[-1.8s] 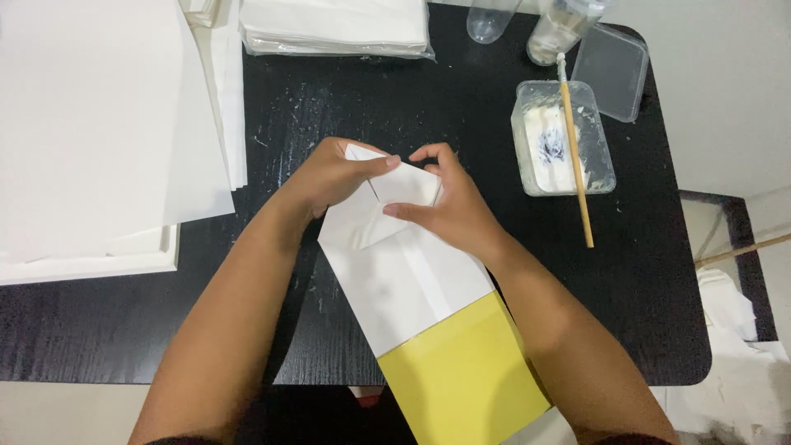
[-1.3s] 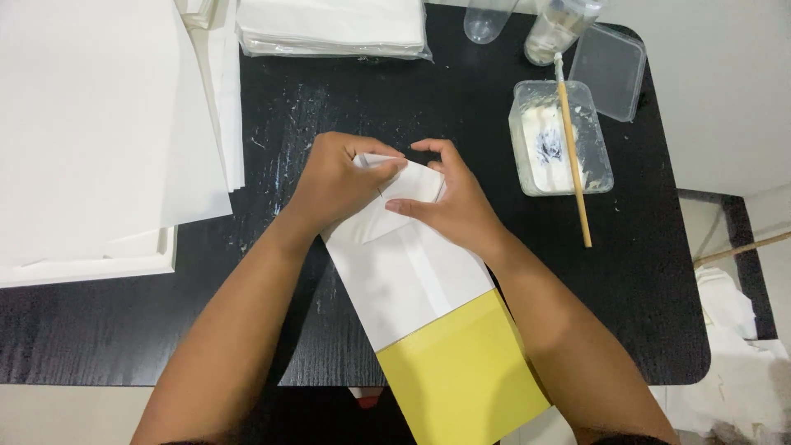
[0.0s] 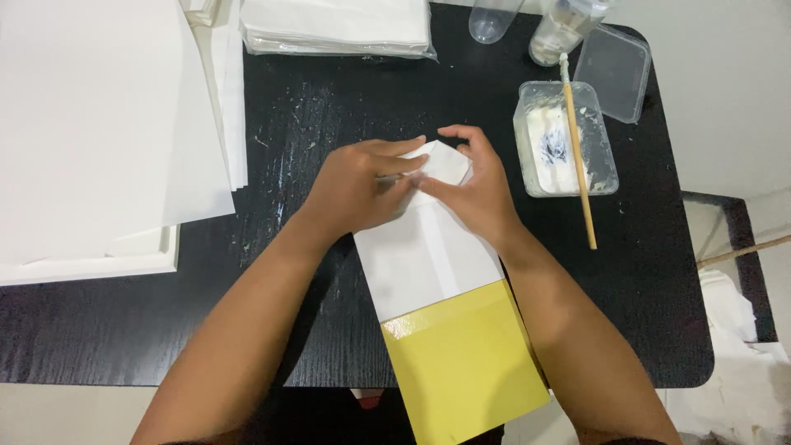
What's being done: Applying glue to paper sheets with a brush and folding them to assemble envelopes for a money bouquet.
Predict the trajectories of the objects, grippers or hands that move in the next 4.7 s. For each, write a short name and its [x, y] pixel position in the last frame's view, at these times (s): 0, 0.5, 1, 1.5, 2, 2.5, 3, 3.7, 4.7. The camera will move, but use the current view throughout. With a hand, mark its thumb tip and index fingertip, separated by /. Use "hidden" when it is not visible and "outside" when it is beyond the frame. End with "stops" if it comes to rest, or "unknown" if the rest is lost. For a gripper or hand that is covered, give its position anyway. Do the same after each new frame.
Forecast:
white and yellow paper envelope: [442, 294] [442, 284] [440, 284] [434, 300] [444, 283] [448, 283] [448, 279] [441, 267] [432, 257]
long wooden glue brush: [577, 152] [577, 152] [577, 152] [577, 152] [577, 152] [577, 152] [577, 152] [550, 150] [636, 92]
left hand: [417, 177]/[432, 160] [408, 159]/[406, 129] [416, 171]/[413, 130] [405, 156]/[409, 154] [384, 160]/[385, 142] [421, 191]/[410, 169] [424, 203]/[421, 168] [416, 185]/[410, 165] [414, 192]/[409, 163]
right hand: [415, 180]/[438, 128] [429, 163]/[461, 117] [424, 162]/[458, 123] [396, 186]/[426, 137] [432, 159]/[466, 122] [468, 153]/[478, 133] [515, 140]/[511, 115] [548, 150]/[534, 127] [577, 113]/[575, 118]

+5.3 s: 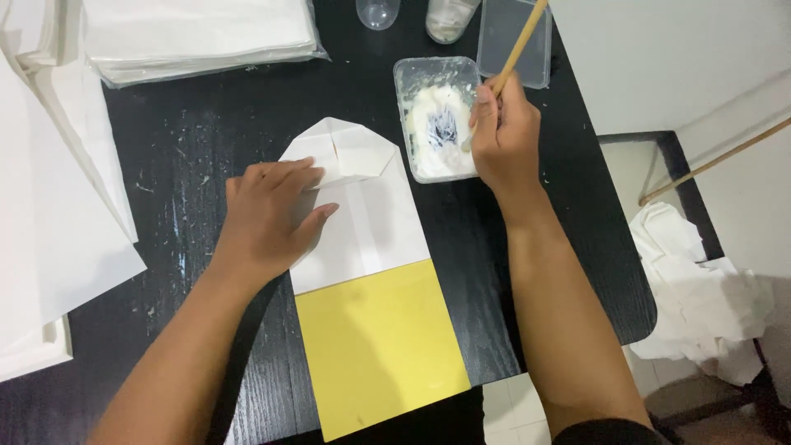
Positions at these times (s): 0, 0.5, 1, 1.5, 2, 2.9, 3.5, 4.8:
long wooden glue brush: [515, 52] [505, 64] [503, 60] [589, 54] [513, 56] [467, 109] [499, 94] [443, 103]
left hand: [330, 208]/[320, 177] [331, 208]/[320, 178] [330, 209]/[319, 178] [328, 214]/[321, 176] [329, 215]/[320, 177] [317, 192]/[329, 175] [320, 200]/[337, 177] [381, 272]/[367, 223]
right hand: [482, 89]/[479, 106] [472, 97]/[466, 109] [466, 104]/[464, 114] [488, 81]/[490, 77] [458, 95]/[458, 98] [427, 118]/[424, 114] [418, 112]/[436, 103] [355, 164]/[366, 141]

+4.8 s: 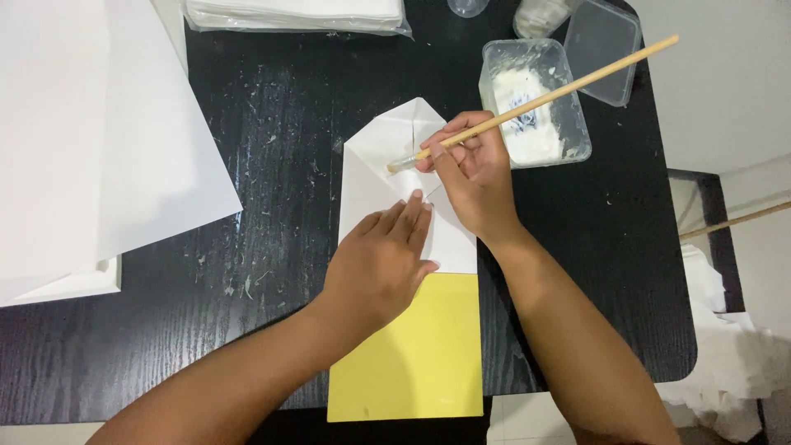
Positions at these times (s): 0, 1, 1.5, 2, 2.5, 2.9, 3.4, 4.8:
long wooden glue brush: [534, 104] [541, 90] [540, 94] [526, 94] [520, 89] [542, 91] [537, 100] [548, 85]
left hand: [432, 263]/[426, 212] [440, 269]/[433, 219] [440, 267]/[435, 219] [442, 267]/[436, 219] [442, 266]/[435, 219] [441, 268]/[435, 220] [391, 216]/[407, 180] [394, 218]/[404, 184]
right hand: [432, 150]/[448, 128] [441, 148]/[458, 128] [439, 148]/[453, 125] [448, 153]/[459, 125] [437, 150]/[447, 124] [467, 141]/[480, 109] [469, 153]/[475, 124] [473, 153]/[477, 132]

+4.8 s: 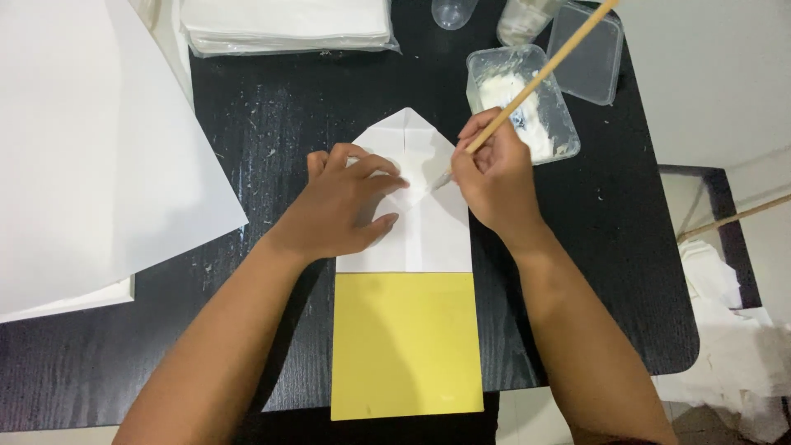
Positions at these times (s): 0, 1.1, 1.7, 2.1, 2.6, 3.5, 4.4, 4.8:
long wooden glue brush: [528, 90] [528, 96] [513, 95] [509, 98] [611, 164] [535, 131] stops
left hand: [389, 221]/[399, 190] [391, 235]/[391, 164] [397, 229]/[394, 187] [401, 230]/[394, 187] [431, 251]/[434, 185] [428, 249]/[432, 193] [378, 196]/[388, 167] [371, 196]/[385, 165]
right hand: [462, 157]/[464, 137] [459, 158]/[464, 133] [449, 168]/[450, 146] [445, 167]/[447, 150] [544, 112]/[525, 94] [570, 118]/[538, 99] [437, 208]/[419, 163] [420, 197]/[410, 153]

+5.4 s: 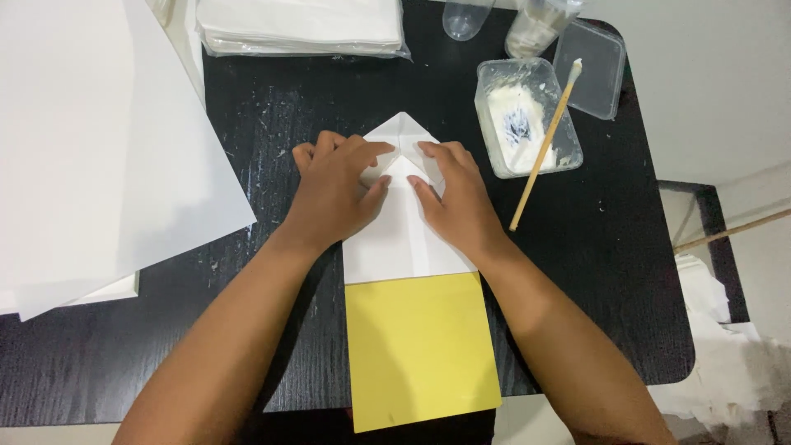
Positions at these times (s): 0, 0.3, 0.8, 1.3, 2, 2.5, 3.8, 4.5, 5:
left hand: [383, 183]/[391, 159] [378, 181]/[399, 168] [367, 198]/[362, 196] [390, 201]/[386, 184] [389, 195]/[381, 174] [387, 194]/[372, 177] [392, 199]/[371, 179] [389, 195]/[372, 189] [427, 232]/[435, 183]
right hand: [415, 178]/[420, 148] [414, 177]/[420, 154] [416, 198]/[423, 169] [416, 193]/[419, 176] [414, 184]/[413, 165] [414, 184]/[417, 167] [429, 195]/[418, 170] [415, 199]/[413, 185] [567, 144]/[546, 122]

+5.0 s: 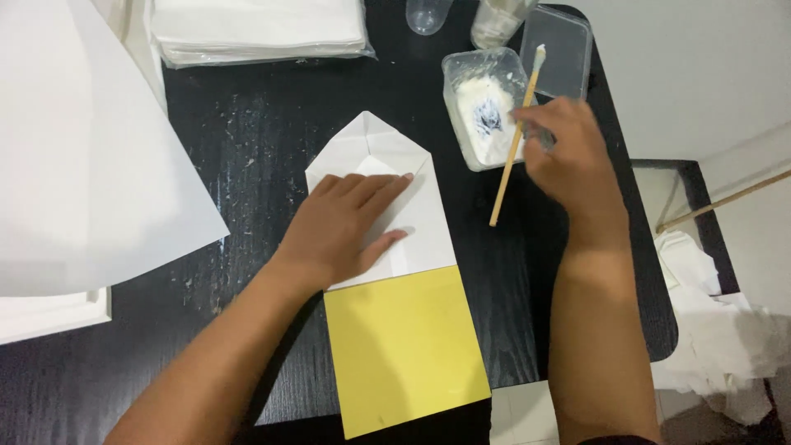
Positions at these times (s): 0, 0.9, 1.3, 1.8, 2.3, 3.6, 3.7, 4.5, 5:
white and yellow paper envelope: [392, 272] [396, 274] [395, 271] [394, 271] [395, 271] [397, 312] [395, 313] [394, 305] [394, 304]
long wooden glue brush: [517, 136] [662, 101] [584, 83] [552, 89] [560, 90] [590, 107] [571, 112] [507, 136] [485, 134]
left hand: [401, 233]/[407, 183] [420, 250]/[430, 193] [424, 261]/[438, 203] [429, 260]/[442, 202] [427, 261]/[441, 202] [389, 226]/[387, 204] [385, 216]/[383, 205] [430, 248]/[402, 184] [431, 252]/[402, 186]
right hand: [536, 135]/[513, 114] [614, 108]/[589, 101] [548, 91]/[542, 93] [521, 99]/[512, 105] [533, 93]/[525, 101] [517, 104]/[531, 98] [499, 115]/[514, 104] [424, 151]/[437, 129] [401, 159]/[413, 132]

